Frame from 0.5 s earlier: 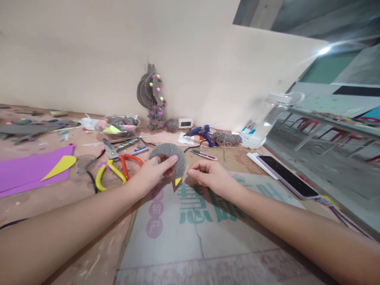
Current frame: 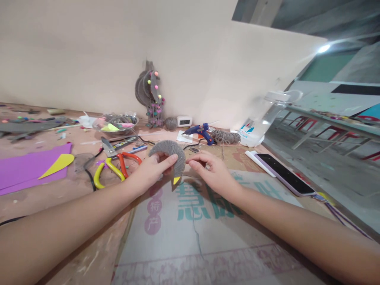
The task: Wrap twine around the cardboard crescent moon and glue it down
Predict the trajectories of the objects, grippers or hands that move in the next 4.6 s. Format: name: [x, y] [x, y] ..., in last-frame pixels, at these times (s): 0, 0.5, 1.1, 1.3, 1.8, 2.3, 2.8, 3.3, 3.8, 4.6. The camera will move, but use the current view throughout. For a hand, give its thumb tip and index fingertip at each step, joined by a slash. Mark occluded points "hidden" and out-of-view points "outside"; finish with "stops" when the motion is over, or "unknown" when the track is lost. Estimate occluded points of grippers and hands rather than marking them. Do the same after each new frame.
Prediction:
twine-wrapped cardboard crescent moon: [173, 149] [178, 151] [177, 152] [177, 151] [178, 153] [180, 155] [177, 151] [176, 149] stops
loose strand of twine: [187, 165] [190, 165] [198, 159] [200, 157] [189, 168] [195, 166] [200, 161] [187, 180] [188, 170] [184, 179]
left hand: [180, 156]/[174, 166] [182, 163]/[174, 174] [183, 164]/[173, 175] [183, 164]/[173, 174] [184, 167]/[175, 176] [184, 168]/[175, 176] [183, 163]/[173, 174] [181, 160]/[172, 171] stops
right hand: [190, 161]/[186, 164] [190, 161]/[192, 173] [201, 155]/[197, 149] [204, 154]/[198, 150] [190, 167]/[187, 165] [202, 154]/[199, 157] [205, 150]/[205, 153] [187, 174]/[186, 171] [191, 165]/[187, 172] [185, 176]/[186, 180]

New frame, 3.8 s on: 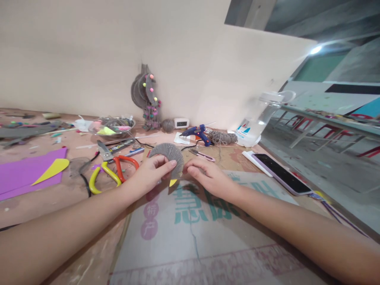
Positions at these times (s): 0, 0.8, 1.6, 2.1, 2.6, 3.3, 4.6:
twine-wrapped cardboard crescent moon: [172, 151] [171, 150] [172, 150] [172, 152] [172, 150] [181, 155] [165, 146]
loose strand of twine: [185, 172] [181, 181] [181, 179] [182, 176] [185, 168] [182, 178] [209, 167]
left hand: [176, 161]/[167, 174] [176, 160]/[168, 172] [176, 160]/[170, 172] [176, 162]/[169, 174] [176, 161]/[169, 172] [179, 162]/[176, 170] [172, 151]/[168, 158]
right hand: [188, 167]/[184, 174] [182, 178]/[183, 183] [180, 177]/[182, 183] [183, 175]/[184, 181] [188, 164]/[186, 164] [185, 173]/[181, 171] [223, 140]/[219, 143]

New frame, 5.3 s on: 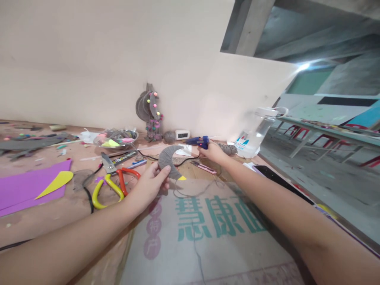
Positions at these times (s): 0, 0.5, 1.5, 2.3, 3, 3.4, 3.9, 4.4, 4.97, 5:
blue hot glue gun: [199, 142] [218, 159] [210, 185] [210, 186] [211, 184] [211, 184] [212, 181] [220, 140] [195, 144] [194, 143]
right hand: [198, 149]/[199, 148] [211, 167]/[207, 168] [204, 192]/[208, 190] [203, 192]/[209, 192] [204, 191]/[205, 190] [204, 190]/[208, 191] [204, 186]/[204, 180] [215, 144]/[211, 151] [198, 149]/[201, 149] [200, 149]/[203, 149]

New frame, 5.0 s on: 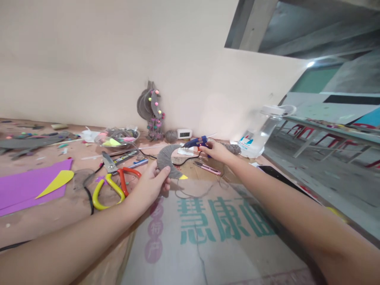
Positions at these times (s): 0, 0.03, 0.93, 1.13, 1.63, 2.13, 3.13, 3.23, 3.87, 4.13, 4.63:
twine-wrapped cardboard crescent moon: [164, 158] [164, 157] [172, 168] [173, 166] [173, 167] [169, 160] [172, 161] [172, 161] [173, 162] [166, 156] [172, 161]
loose strand of twine: [191, 196] [191, 196] [186, 184] [188, 178] [189, 178] [195, 178] [195, 180] [195, 180] [192, 185] [197, 177] [190, 187]
left hand: [174, 166]/[170, 168] [174, 167]/[170, 168] [179, 173]/[182, 174] [187, 189]/[181, 170] [186, 189]/[182, 175] [185, 184]/[176, 173] [186, 188]/[180, 176] [187, 187]/[180, 177] [175, 176]/[179, 179] [172, 169]/[175, 170] [181, 174]/[175, 154]
right hand: [201, 148]/[204, 149] [203, 148]/[206, 149] [189, 182]/[187, 186] [190, 177]/[188, 181] [192, 176]/[189, 178] [198, 176]/[198, 182] [197, 178]/[196, 184] [198, 178]/[196, 184] [195, 179]/[191, 182] [203, 171]/[199, 171] [192, 185]/[193, 187]

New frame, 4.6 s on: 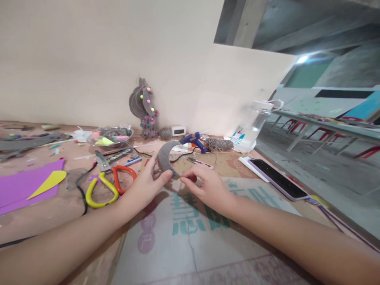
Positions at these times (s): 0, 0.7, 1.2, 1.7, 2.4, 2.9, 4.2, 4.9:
twine-wrapped cardboard crescent moon: [163, 157] [159, 157] [159, 157] [164, 159] [164, 159] [160, 156] [155, 154] [155, 155]
blue hot glue gun: [192, 139] [192, 139] [192, 139] [192, 139] [192, 139] [192, 139] [198, 179] [195, 181]
loose strand of twine: [180, 181] [179, 182] [174, 201] [170, 199] stops
left hand: [171, 169]/[167, 150] [163, 161]/[164, 174] [163, 160]/[162, 175] [169, 165]/[165, 179] [168, 164]/[165, 179] [167, 164]/[161, 175] [163, 160]/[159, 174] [163, 161]/[159, 175]
right hand: [183, 179]/[184, 180] [180, 182]/[179, 178] [184, 174]/[186, 177] [174, 187]/[174, 181] [175, 189]/[174, 181] [203, 147]/[202, 139] [192, 188]/[198, 191] [189, 190]/[199, 188]

